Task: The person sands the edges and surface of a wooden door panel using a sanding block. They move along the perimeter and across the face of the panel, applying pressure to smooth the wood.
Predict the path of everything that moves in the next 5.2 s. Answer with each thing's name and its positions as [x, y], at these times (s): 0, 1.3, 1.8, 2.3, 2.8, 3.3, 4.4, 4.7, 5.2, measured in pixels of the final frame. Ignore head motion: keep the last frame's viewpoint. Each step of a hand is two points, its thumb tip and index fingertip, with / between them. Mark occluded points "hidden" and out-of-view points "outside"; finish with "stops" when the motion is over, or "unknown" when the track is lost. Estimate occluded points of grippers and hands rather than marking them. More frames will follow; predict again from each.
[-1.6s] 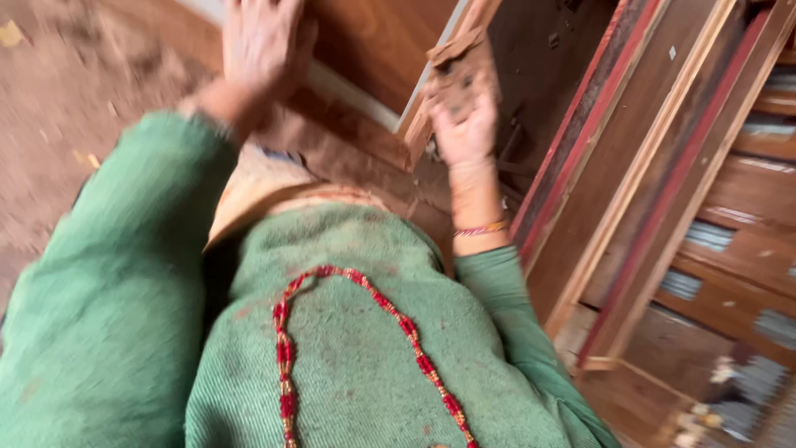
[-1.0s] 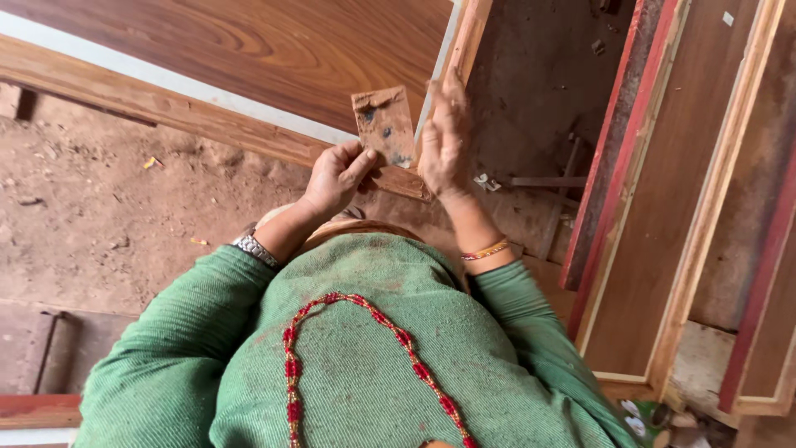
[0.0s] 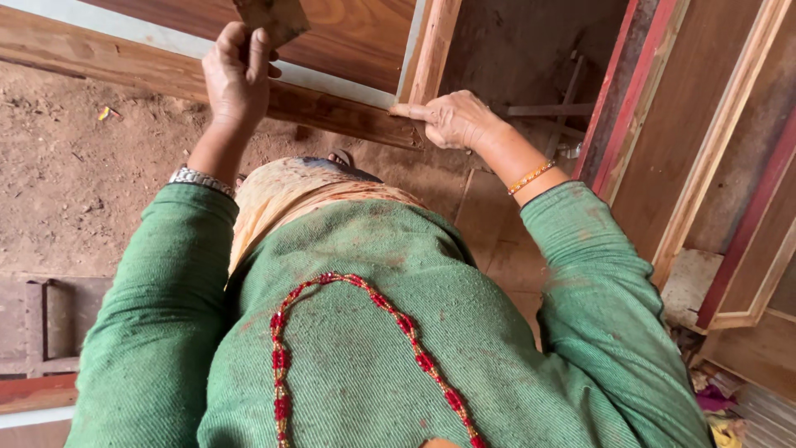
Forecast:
flat brown rectangular scraper (sanding piece): [272, 15] [257, 6] [265, 10] [265, 12] [265, 9] [267, 9] outside [254, 3] [236, 7]
left hand: [263, 27]/[264, 48] [249, 17]/[251, 38] [252, 15]/[255, 36] [255, 18]/[257, 40] [256, 20]/[257, 41] [255, 12]/[251, 36] [261, 28]/[253, 33] [257, 38]/[254, 57] [243, 43]/[241, 60]
right hand: [434, 122]/[395, 107] [433, 132]/[416, 115] [426, 127]/[390, 98] [439, 152]/[410, 117] [439, 143]/[415, 126] [424, 132]/[398, 100] [471, 41]/outside outside outside

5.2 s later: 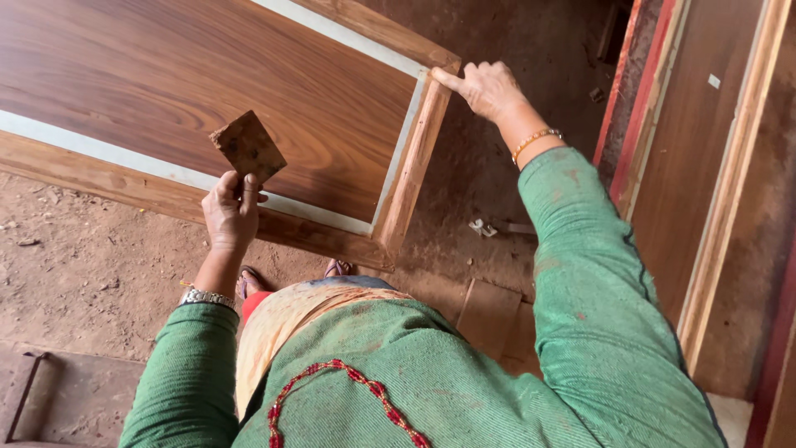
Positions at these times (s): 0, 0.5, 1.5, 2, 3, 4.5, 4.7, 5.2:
flat brown rectangular scraper (sanding piece): [249, 148] [245, 156] [237, 140] [232, 153] [222, 139] [263, 124] [258, 125] [246, 131]
left hand: [253, 172]/[251, 184] [249, 181]/[247, 195] [241, 164]/[239, 179] [235, 174]/[228, 182] [227, 164]/[224, 174] [258, 130]/[256, 145] [249, 130]/[250, 143] [235, 133]/[237, 139]
right hand: [471, 80]/[433, 71] [473, 99]/[445, 63] [460, 98]/[457, 48] [469, 97]/[457, 41] [437, 92]/[411, 69] [418, 220]/[386, 204] [424, 227]/[388, 213] [423, 213]/[388, 210]

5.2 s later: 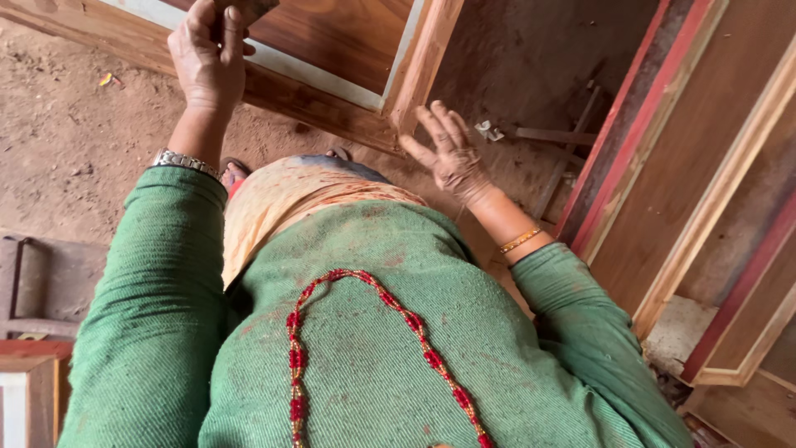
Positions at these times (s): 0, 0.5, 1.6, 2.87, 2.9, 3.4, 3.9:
flat brown rectangular scraper (sanding piece): [245, 7] [146, 25] [352, 132] [478, 173] [476, 172] [458, 173] [473, 161]
left hand: [230, 8]/[232, 16] [144, 42]/[167, 53] [359, 169]/[370, 179] [146, 51]/[140, 42] [146, 51]/[140, 42] [122, 50]/[140, 48] [128, 20]/[146, 25]
right hand: [440, 147]/[403, 137] [423, 164]/[395, 151] [368, 138]/[334, 157] [483, 176]/[476, 160] [480, 176]/[473, 160] [461, 176]/[455, 164] [485, 166]/[469, 153]

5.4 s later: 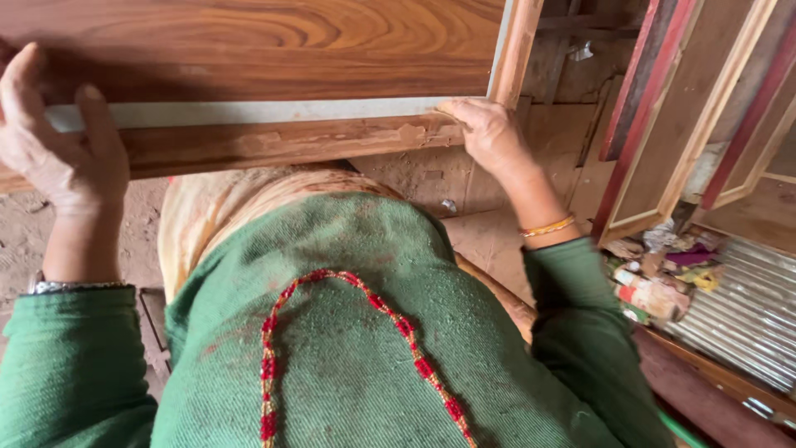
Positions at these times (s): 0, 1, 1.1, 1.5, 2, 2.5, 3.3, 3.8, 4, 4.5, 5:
flat brown rectangular scraper (sanding piece): [448, 116] [527, 97] [529, 98] [517, 103] [486, 109] [437, 100] [409, 128] [497, 123] [493, 106] [321, 59] [121, 87]
left hand: [86, 101]/[35, 57] [81, 145]/[79, 147] [87, 150]/[69, 155] [110, 132]/[85, 108] [154, 137]/[141, 98] [144, 133]/[131, 104] [124, 142]/[112, 110] [124, 118]/[112, 92] [201, 107]/[190, 87] [324, 113]/[333, 124] [150, 111]/[154, 110]
right hand: [460, 116]/[434, 108] [525, 101]/[528, 87] [525, 101]/[530, 89] [515, 110]/[525, 102] [483, 113]/[494, 106] [431, 108]/[429, 96] [422, 150]/[403, 130] [490, 122]/[489, 114] [501, 111]/[499, 97] [427, 114]/[421, 92] [430, 124]/[434, 124]

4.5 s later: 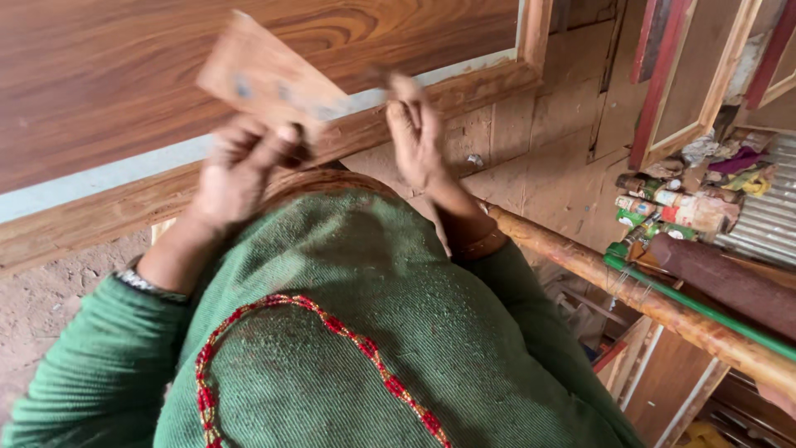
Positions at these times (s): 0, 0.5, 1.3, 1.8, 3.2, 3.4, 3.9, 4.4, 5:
flat brown rectangular scraper (sanding piece): [270, 81] [87, 151] [12, 129] [1, 129] outside [2, 135] [220, 61] [378, 75] [375, 98]
left hand: [285, 136]/[298, 144] [121, 167]/[125, 166] [37, 167]/[31, 162] [30, 171]/[32, 163] [35, 170]/[21, 163] [38, 166]/[27, 160] [239, 115]/[252, 118] [83, 131]/[57, 102] [27, 148]/[5, 121]
right hand: [393, 115]/[384, 92] [412, 112]/[415, 111] [454, 81]/[440, 75] [448, 108]/[429, 86] [452, 110]/[450, 62] [418, 129]/[412, 82] [341, 119]/[324, 76] [392, 75]/[370, 63] [383, 88]/[365, 87]

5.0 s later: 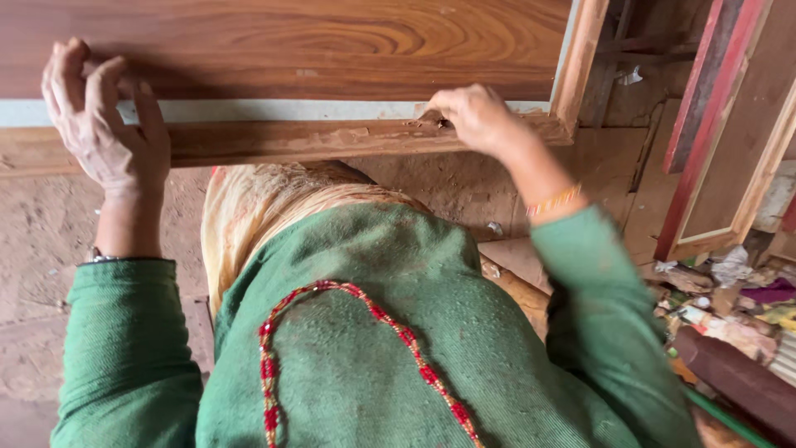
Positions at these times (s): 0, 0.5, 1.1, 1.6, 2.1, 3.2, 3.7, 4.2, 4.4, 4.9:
flat brown rectangular scraper (sanding piece): [434, 115] [413, 127] [410, 117] [456, 114] [493, 119] [566, 117] [538, 118] [484, 119] [520, 97] [447, 133]
left hand: [130, 98]/[121, 72] [140, 103]/[128, 81] [177, 94]/[175, 80] [174, 105]/[174, 90] [154, 114]/[152, 97] [177, 125]/[167, 101] [213, 142]/[210, 114] [227, 145]/[224, 118] [215, 143]/[210, 116] [199, 132]/[186, 104]
right hand: [443, 107]/[427, 104] [424, 126]/[405, 118] [423, 114]/[406, 113] [461, 116]/[447, 108] [502, 120]/[489, 118] [559, 117]/[574, 118] [532, 120]/[540, 119] [482, 122]/[504, 125] [510, 99]/[509, 89] [456, 147]/[447, 123]

